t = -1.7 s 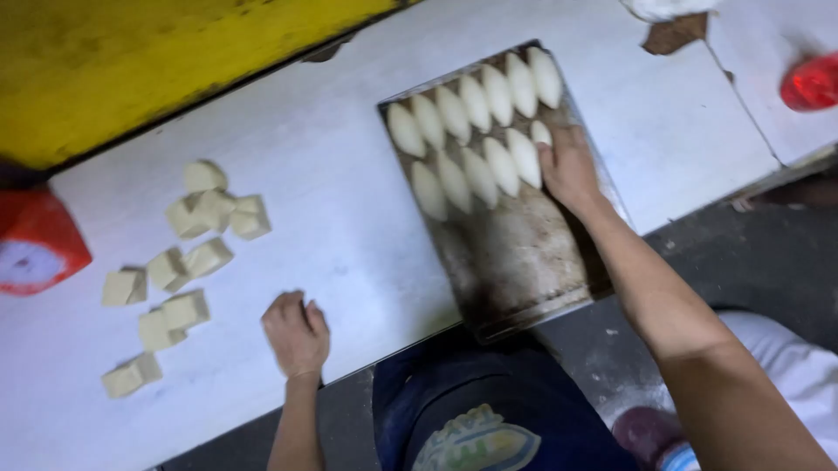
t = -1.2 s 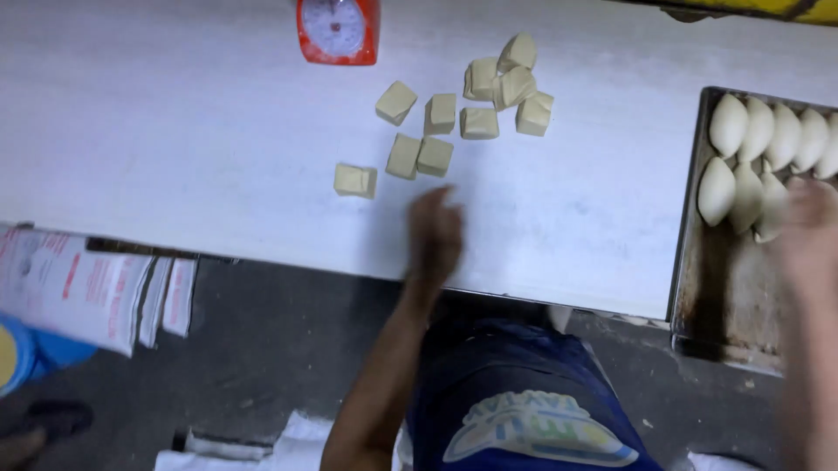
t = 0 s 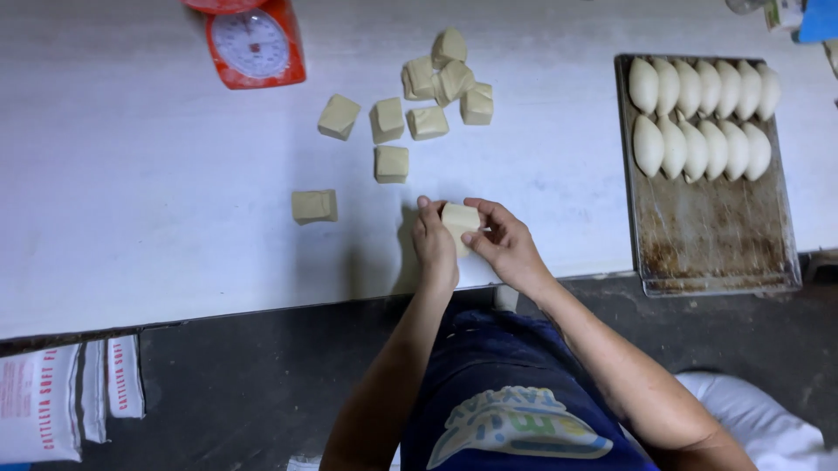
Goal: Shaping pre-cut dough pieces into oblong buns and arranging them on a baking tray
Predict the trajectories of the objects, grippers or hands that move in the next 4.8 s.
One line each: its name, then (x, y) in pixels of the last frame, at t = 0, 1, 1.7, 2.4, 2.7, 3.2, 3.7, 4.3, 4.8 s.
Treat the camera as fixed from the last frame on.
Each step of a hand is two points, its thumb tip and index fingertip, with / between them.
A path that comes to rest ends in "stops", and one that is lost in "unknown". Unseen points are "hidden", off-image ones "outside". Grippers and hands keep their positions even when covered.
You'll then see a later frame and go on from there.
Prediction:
pale dough piece: (460, 220) (581, 220) (520, 201) (513, 214) (511, 205) (503, 208) (502, 212) (503, 214) (517, 215)
left hand: (423, 196)/(454, 203) (587, 261)/(556, 233) (526, 240)/(517, 201) (504, 194)/(492, 178) (507, 183)/(504, 164) (501, 217)/(495, 174) (504, 216)/(496, 199) (510, 219)/(497, 202) (507, 217)/(503, 200)
right hand: (462, 240)/(466, 203) (591, 230)/(600, 235) (521, 221)/(518, 214) (509, 201)/(514, 191) (508, 190)/(514, 175) (500, 169)/(505, 177) (506, 157)/(499, 191) (507, 161)/(501, 193) (518, 155)/(509, 194)

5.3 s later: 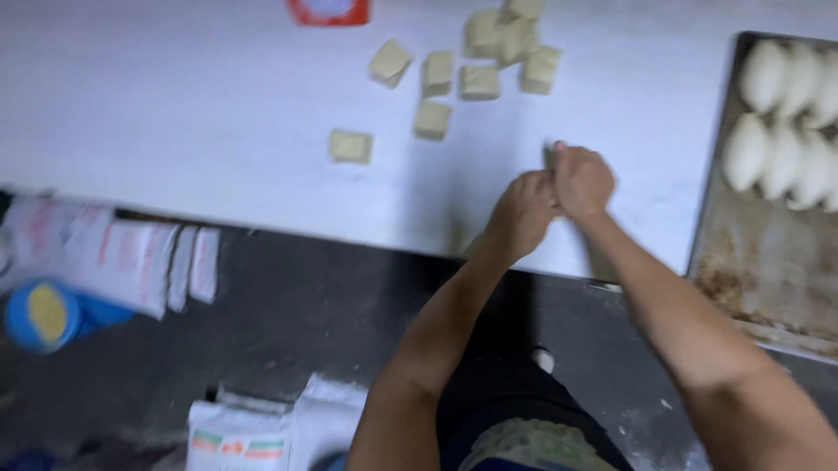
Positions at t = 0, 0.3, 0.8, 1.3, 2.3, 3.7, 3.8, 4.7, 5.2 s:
pale dough piece: (553, 199) (560, 198) (558, 201) (566, 203) (559, 209) (592, 178) (591, 177) (632, 209) outside
left hand: (562, 210)/(559, 185) (549, 185)/(555, 179) (562, 210)/(561, 177) (573, 213)/(565, 179) (560, 224)/(564, 191) (591, 151)/(590, 164) (587, 148)/(588, 159) (514, 190)/(514, 174) (572, 199)/(556, 181)
right hand: (559, 143)/(567, 166) (583, 161)/(577, 179) (583, 150)/(571, 170) (581, 150)/(564, 187) (576, 174)/(571, 186) (628, 152)/(595, 137) (631, 147)/(594, 135) (636, 232)/(640, 190) outside

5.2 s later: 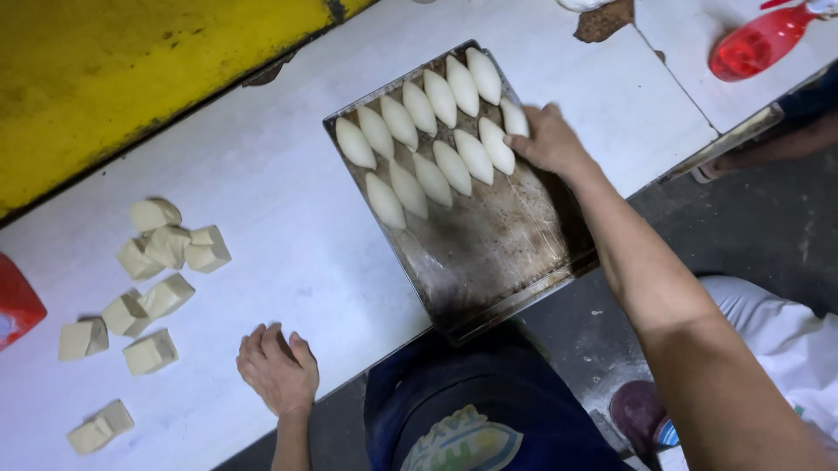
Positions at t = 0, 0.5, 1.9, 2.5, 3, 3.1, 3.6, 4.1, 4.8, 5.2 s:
pale dough piece: (516, 123) (512, 144) stops
pale dough piece: (207, 249) (207, 249) (283, 369) (262, 387) (291, 340) (289, 344) (304, 335) (296, 343) (296, 350) (285, 346)
left hand: (293, 340)/(277, 330) (291, 343)/(271, 333) (229, 349)/(270, 354) (203, 390)/(249, 388) (300, 377)/(257, 354) (303, 379)/(266, 352) (279, 327)/(272, 319) (275, 333)/(280, 326) (282, 353)/(276, 337) (271, 360)/(260, 352)
right hand: (510, 138)/(516, 113) (334, 206)/(343, 208) (265, 398)/(271, 363) (263, 394)/(272, 386) (310, 345)/(308, 328) (298, 348)/(294, 338) (296, 323)/(293, 306) (264, 317)/(279, 324) (234, 328)/(272, 335) (247, 318)/(274, 318)

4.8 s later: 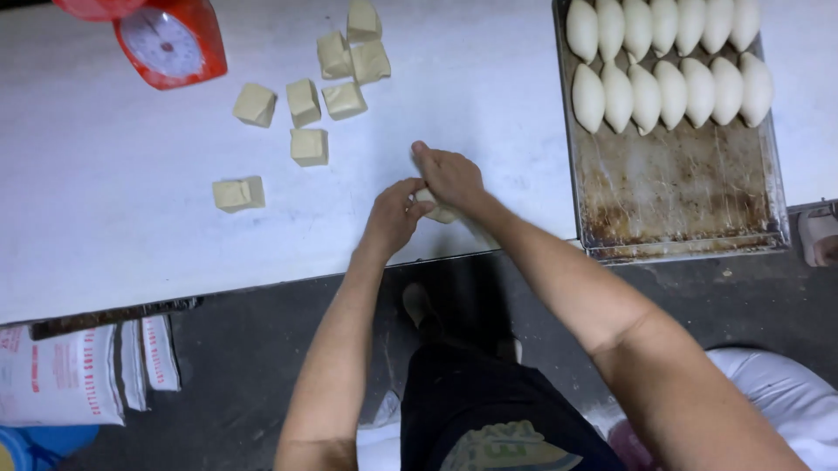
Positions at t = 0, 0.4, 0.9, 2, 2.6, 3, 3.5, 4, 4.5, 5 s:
pale dough piece: (436, 205) (428, 195) (430, 195) (438, 194) (441, 194) (445, 200) (447, 206) (448, 223) (464, 204) (470, 198)
left hand: (429, 200)/(425, 184) (423, 198)/(417, 186) (427, 200)/(417, 167) (439, 200)/(434, 168) (440, 203)/(433, 174) (449, 212)/(438, 185) (444, 213)/(439, 184) (449, 236)/(438, 202) (473, 192)/(466, 179) (466, 190)/(468, 177)
right hand: (413, 148)/(425, 181) (414, 151)/(429, 167) (426, 149)/(435, 161) (440, 158)/(443, 171) (438, 161)/(444, 171) (438, 159)/(445, 182) (443, 168)/(450, 183) (451, 215)/(445, 189) (462, 193)/(452, 164) (468, 168)/(448, 158)

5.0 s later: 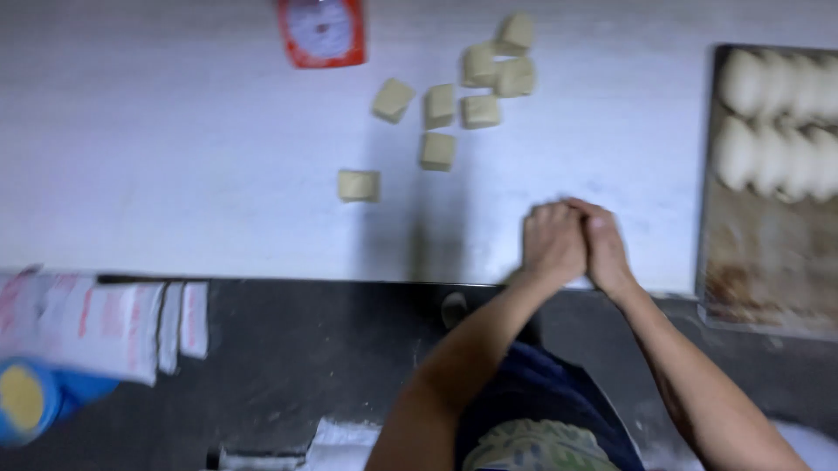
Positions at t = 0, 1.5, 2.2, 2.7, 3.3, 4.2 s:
pale dough piece: (580, 241) (731, 237) stops
pale dough piece: (481, 111) (481, 111) (486, 236) (516, 213) (527, 228) (600, 235)
left hand: (578, 231)/(581, 219) (533, 225)/(533, 214) (481, 216)/(488, 210) (503, 209)/(504, 191) (500, 183)/(518, 211) (585, 255)/(574, 244)
right hand: (602, 213)/(574, 198) (486, 171)/(477, 156) (484, 261)/(502, 213) (512, 228)/(533, 193) (533, 242)/(537, 216) (588, 257)/(583, 242)

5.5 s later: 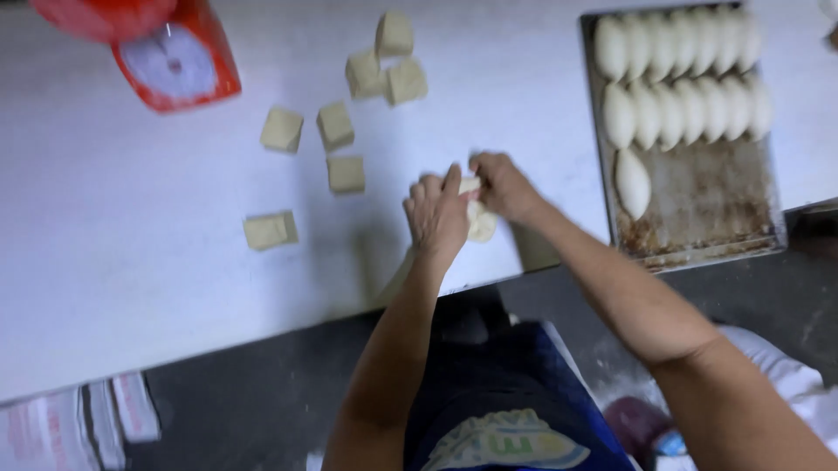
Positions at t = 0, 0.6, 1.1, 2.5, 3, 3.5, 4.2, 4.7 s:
pale dough piece: (475, 209) (468, 204) (462, 206) (477, 201) (482, 205) (490, 213) (484, 205) (488, 226)
left hand: (469, 191)/(457, 165) (462, 221)/(451, 183) (463, 213)/(458, 188) (474, 207)/(467, 187) (476, 213)/(472, 184) (490, 223)/(478, 194) (478, 219)/(477, 182) (486, 231)/(477, 200)
right hand: (465, 188)/(473, 170) (447, 167)/(460, 177) (457, 160)/(462, 179) (471, 158)/(478, 175) (478, 171)/(482, 182) (485, 174)/(486, 195) (477, 180)/(484, 193) (485, 188)/(489, 196)

